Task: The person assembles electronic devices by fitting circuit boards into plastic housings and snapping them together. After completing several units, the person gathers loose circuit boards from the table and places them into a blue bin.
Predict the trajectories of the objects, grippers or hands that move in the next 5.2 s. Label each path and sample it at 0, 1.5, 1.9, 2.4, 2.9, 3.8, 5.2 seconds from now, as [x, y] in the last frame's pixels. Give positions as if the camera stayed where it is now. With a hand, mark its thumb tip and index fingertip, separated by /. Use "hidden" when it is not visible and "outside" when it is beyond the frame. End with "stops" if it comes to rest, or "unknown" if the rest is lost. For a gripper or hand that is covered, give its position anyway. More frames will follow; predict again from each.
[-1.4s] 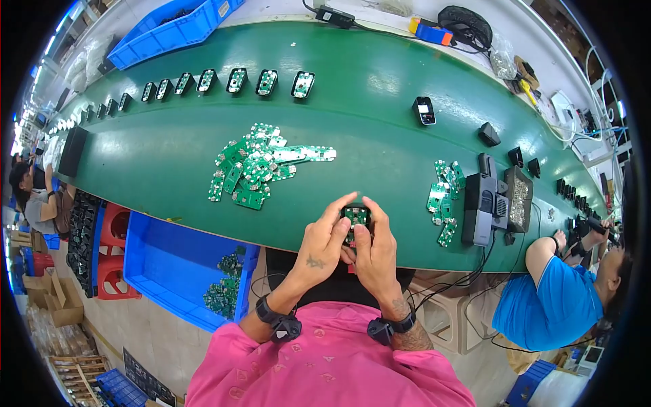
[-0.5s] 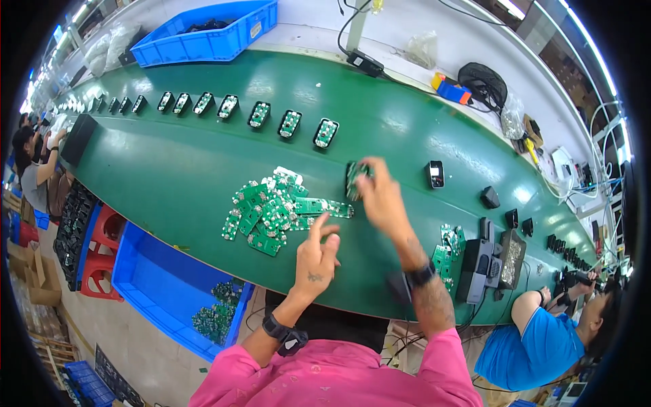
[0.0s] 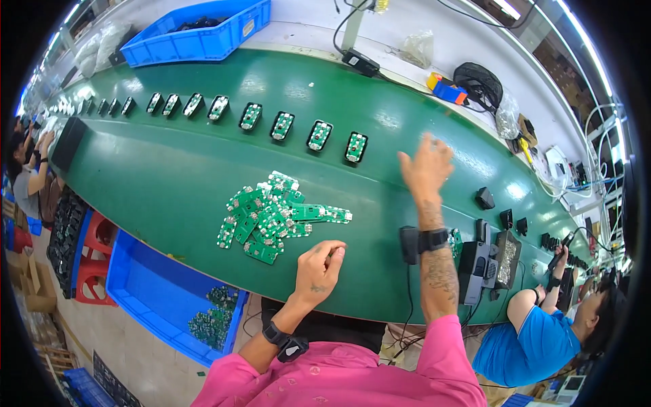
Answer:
black plastic housing: hidden [361, 281] [375, 284] [371, 279] [377, 273] stops
green circuit board: hidden [427, 263] [398, 276] [383, 279] [381, 282] [385, 285] [382, 294]
left hand: [341, 250]/[343, 244] [372, 290]/[370, 291] [387, 285]/[384, 290] [383, 289]/[384, 270] [380, 293]/[381, 259] [379, 292]/[382, 263] [376, 297]/[389, 278]
right hand: [410, 153]/[431, 138] [433, 263]/[439, 247] [404, 289]/[408, 278] [394, 294]/[393, 284] [395, 291]/[390, 284] [390, 294]/[387, 291] [386, 296]/[386, 299]

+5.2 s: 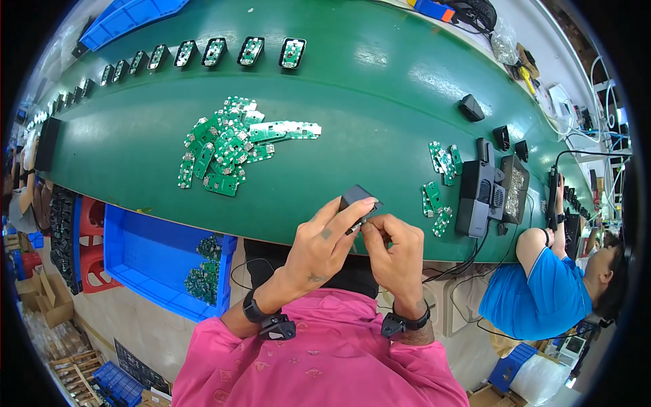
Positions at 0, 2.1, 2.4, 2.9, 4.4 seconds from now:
left hand: [354, 225]/[365, 199] [354, 211]/[357, 191] [352, 208]/[359, 193] [353, 208]/[359, 194] [351, 203]/[350, 183]
right hand: [366, 223]/[368, 228] [363, 218]/[371, 191] [364, 219]/[370, 190] [363, 216]/[369, 188] [367, 203]/[353, 206]

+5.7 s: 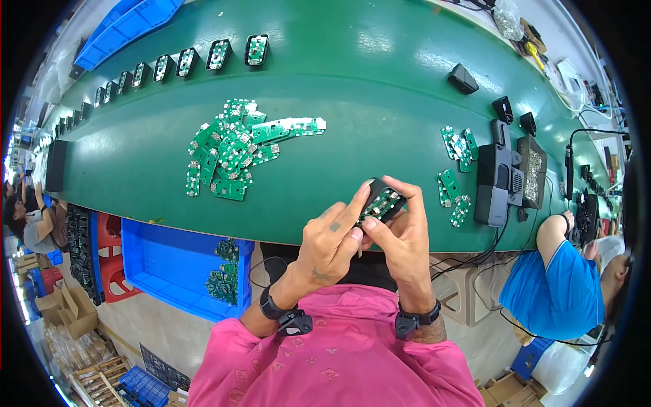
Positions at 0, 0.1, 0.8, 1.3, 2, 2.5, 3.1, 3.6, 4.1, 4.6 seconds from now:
black plastic housing: [379, 203] [374, 204] [369, 205] [348, 198] [323, 117] [284, 42] stops
green circuit board: [381, 207] [376, 206] [370, 208] [348, 198] [325, 116] [284, 41] stops
black plastic housing: [463, 78] [463, 78] [463, 78] [463, 78] [463, 78] [463, 78] [390, 117] [414, 194] [413, 198] [420, 190]
left hand: [357, 228]/[365, 183] [354, 225]/[359, 184] [358, 205]/[358, 174] [341, 196]/[339, 165] [310, 184]/[293, 153] [314, 206]/[313, 201] [350, 204]/[335, 169] [355, 201]/[350, 174] [345, 193]/[353, 180] [375, 221]/[376, 207]
right hand: [367, 220]/[383, 182] [364, 219]/[380, 179] [376, 213]/[386, 183] [362, 204]/[366, 168] [343, 124]/[344, 98] [320, 56]/[335, 47] [401, 152]/[408, 146] [373, 214]/[376, 201] [443, 197]/[458, 185] [437, 196]/[442, 174]

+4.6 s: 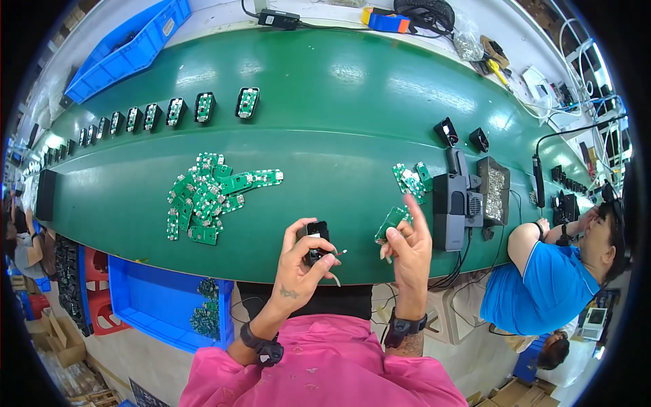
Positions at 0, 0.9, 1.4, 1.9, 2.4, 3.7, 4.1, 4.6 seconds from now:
black plastic housing: [316, 242] [314, 248] [323, 245] [323, 250] [322, 249] [319, 255] [319, 258] [314, 257]
green circuit board: [393, 224] [332, 240] [340, 251] [332, 260] [329, 256] [330, 262] [330, 264] [325, 261]
left hand: [330, 258]/[330, 246] [330, 254]/[322, 236] [339, 269]/[323, 225] [332, 267]/[320, 225] [328, 264]/[319, 226] [324, 271]/[324, 234] [325, 272]/[327, 238] [318, 267]/[316, 235]
right hand: [389, 230]/[395, 209] [341, 255]/[339, 244] [354, 250]/[354, 237] [344, 257]/[346, 245] [343, 258]/[337, 253] [338, 270]/[338, 272] [338, 272]/[339, 271] [331, 268]/[332, 268]

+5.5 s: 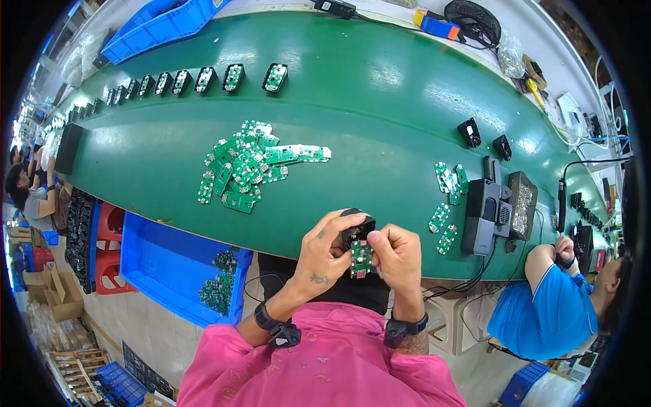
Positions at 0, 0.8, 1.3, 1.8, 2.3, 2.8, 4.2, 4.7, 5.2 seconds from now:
black plastic housing: [358, 230] [358, 229] [357, 230] [358, 233] [348, 229] [345, 227] [357, 221] [335, 98] [315, 78]
green circuit board: [361, 258] [353, 251] [355, 247] [357, 234] [348, 231] [346, 229] hidden [335, 97] [315, 77]
left hand: [356, 247]/[361, 216] [352, 243]/[355, 210] [346, 241]/[350, 205] [347, 242]/[352, 214] [342, 226]/[344, 209] [338, 222]/[341, 209] [343, 195]/[353, 206] [282, 310]/[299, 307] outside
right hand: [376, 230]/[373, 250] [359, 257]/[360, 266] [362, 250]/[361, 260] [364, 239]/[365, 250] [357, 237]/[363, 211] [351, 235]/[357, 207] [366, 217]/[349, 214] [344, 94]/[350, 88] [379, 88]/[397, 74]

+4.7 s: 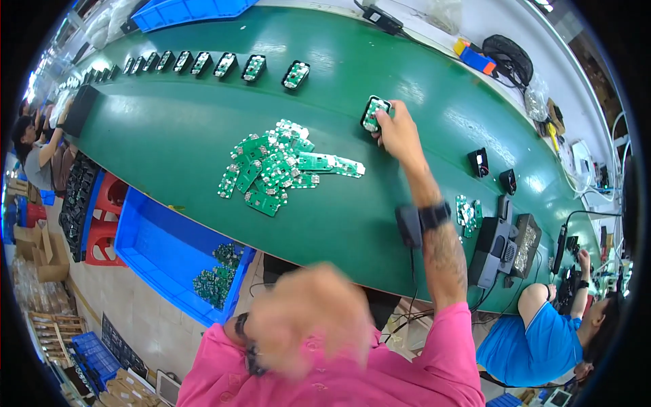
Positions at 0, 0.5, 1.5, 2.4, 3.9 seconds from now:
black plastic housing: [375, 115] [359, 91] stops
green circuit board: [375, 114] [359, 90] stops
black plastic housing: [478, 162] [478, 162] [355, 251] [354, 253] [378, 249]
green circuit board: [452, 247] [452, 247] [452, 247] [405, 283] [385, 257]
left hand: [330, 331]/[344, 327] outside [376, 271]/[386, 249] [380, 270]/[381, 264] [383, 269]/[386, 229]
right hand: [381, 111]/[386, 106] [413, 111]/[432, 100] [394, 264]/[395, 255] [401, 286]/[404, 278] [390, 275]/[392, 256]

